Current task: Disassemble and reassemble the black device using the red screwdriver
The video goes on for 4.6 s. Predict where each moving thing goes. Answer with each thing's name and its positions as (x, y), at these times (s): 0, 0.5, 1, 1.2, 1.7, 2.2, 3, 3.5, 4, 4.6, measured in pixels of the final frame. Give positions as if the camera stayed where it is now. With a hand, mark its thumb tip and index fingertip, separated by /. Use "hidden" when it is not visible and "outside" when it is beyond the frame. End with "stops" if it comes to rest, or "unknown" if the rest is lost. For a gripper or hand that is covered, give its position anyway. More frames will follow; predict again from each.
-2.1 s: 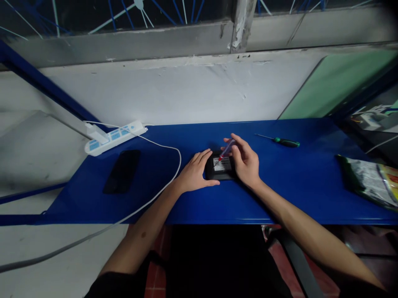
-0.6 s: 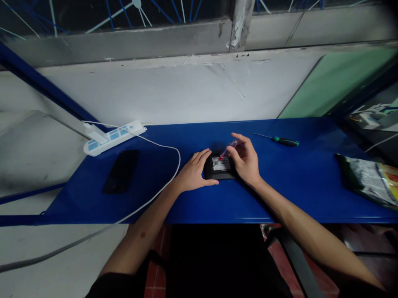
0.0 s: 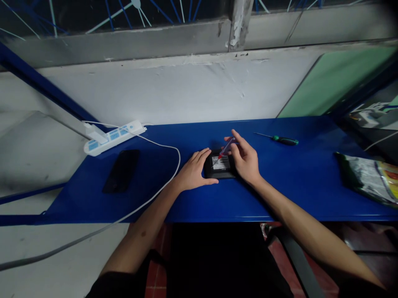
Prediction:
red screwdriver with translucent blue handle: (225, 151) (225, 153) (247, 141) (251, 150) stops
green and black screwdriver: (280, 139) (280, 139) (280, 139) (280, 139) (276, 139) (289, 130) (256, 148) (257, 148) (258, 148) (261, 155)
right hand: (232, 146)/(231, 130) (228, 147)/(229, 133) (248, 133)/(254, 123) (247, 139)/(250, 133) (278, 141)/(281, 135) (291, 135)/(299, 129) (264, 140)/(264, 132) (267, 140)/(269, 132) (269, 140)/(272, 130) (273, 155)/(283, 142)

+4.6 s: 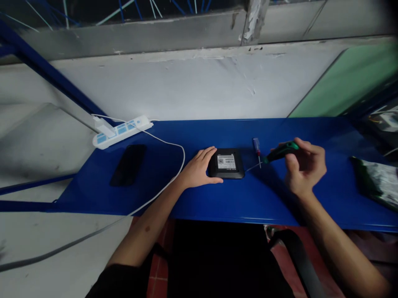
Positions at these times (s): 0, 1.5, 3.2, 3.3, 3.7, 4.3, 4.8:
green and black screwdriver: (274, 156) (274, 185) hidden (299, 169) (293, 158) (290, 154) (290, 154)
right hand: (284, 156)/(297, 143) (287, 197)/(279, 185) unknown

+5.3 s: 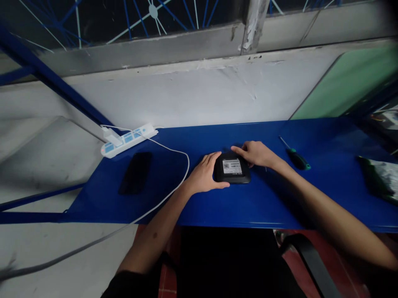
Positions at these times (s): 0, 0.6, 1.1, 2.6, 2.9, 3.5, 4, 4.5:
black device cover with white label and inner metal plate: (233, 167) (233, 167) (233, 169) (240, 157) (240, 158) (240, 158) (238, 160) (243, 161)
black device base with green circuit board: hidden hidden hidden (205, 167) (208, 164) (197, 164) (189, 164) (189, 164)
left hand: (228, 186)/(222, 153) (227, 188)/(223, 153) (226, 188)/(222, 152) (200, 185)/(188, 150) (215, 191)/(207, 158) (215, 174)/(219, 162) (233, 184)/(233, 150) (244, 183)/(249, 143)
right hand: (231, 148)/(243, 160) (239, 170)/(238, 155) (241, 189)/(235, 149) (246, 175)/(249, 138) (245, 175)/(248, 139) (247, 174)/(247, 140) (245, 177)/(245, 142) (245, 178)/(246, 142)

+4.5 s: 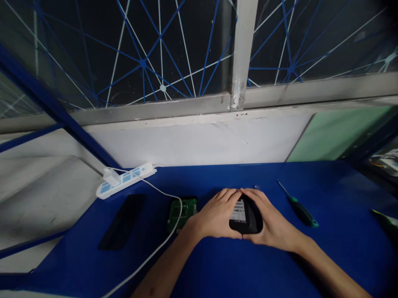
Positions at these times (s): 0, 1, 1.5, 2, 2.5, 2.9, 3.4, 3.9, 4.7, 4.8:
red screwdriver with translucent blue handle: (259, 195) (259, 195) (259, 195) (259, 195) (259, 195) (259, 195) (259, 195) (259, 195) (264, 210) (264, 210)
black device cover with white label and inner metal plate: (241, 212) (232, 205) (233, 204) (236, 199) (235, 196) (234, 197) (234, 205) (231, 215) (238, 229) (238, 229)
left hand: (244, 243)/(246, 191) (236, 234)/(233, 190) (237, 233)/(229, 189) (235, 223)/(229, 183) (229, 211)/(226, 179) (227, 213)/(223, 180) (228, 229)/(225, 181) (229, 244)/(220, 193) (243, 264)/(229, 206) (242, 262)/(229, 206)
right hand: (245, 236)/(242, 191) (237, 237)/(239, 182) (238, 235)/(239, 183) (239, 226)/(246, 179) (239, 219)/(248, 177) (240, 220)/(247, 178) (246, 232)/(246, 182) (256, 192)/(259, 183) (255, 195)/(254, 187) (255, 195)/(255, 187)

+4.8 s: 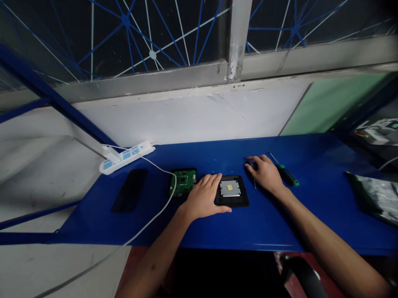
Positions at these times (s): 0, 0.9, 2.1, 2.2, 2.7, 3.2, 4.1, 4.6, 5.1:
red screwdriver with translucent blue handle: (254, 175) (244, 168) (240, 171) (239, 172) (236, 173) (237, 173) stops
right hand: (247, 164)/(247, 158) (248, 167)/(250, 151) (246, 165)/(247, 162) (246, 165)/(247, 161) (242, 170)/(238, 163) (251, 162)/(245, 158) (240, 174)/(242, 170) (242, 175)/(244, 167) (251, 170)/(244, 164)

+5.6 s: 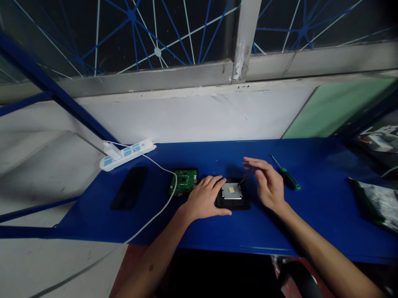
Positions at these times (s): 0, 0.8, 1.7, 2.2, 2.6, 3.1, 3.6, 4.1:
right hand: (256, 172)/(249, 165) (250, 173)/(248, 163) (245, 163)/(241, 150) (247, 163)/(243, 156) (248, 164)/(248, 156) (250, 166)/(248, 152) (249, 168)/(247, 158) (249, 169)/(251, 160)

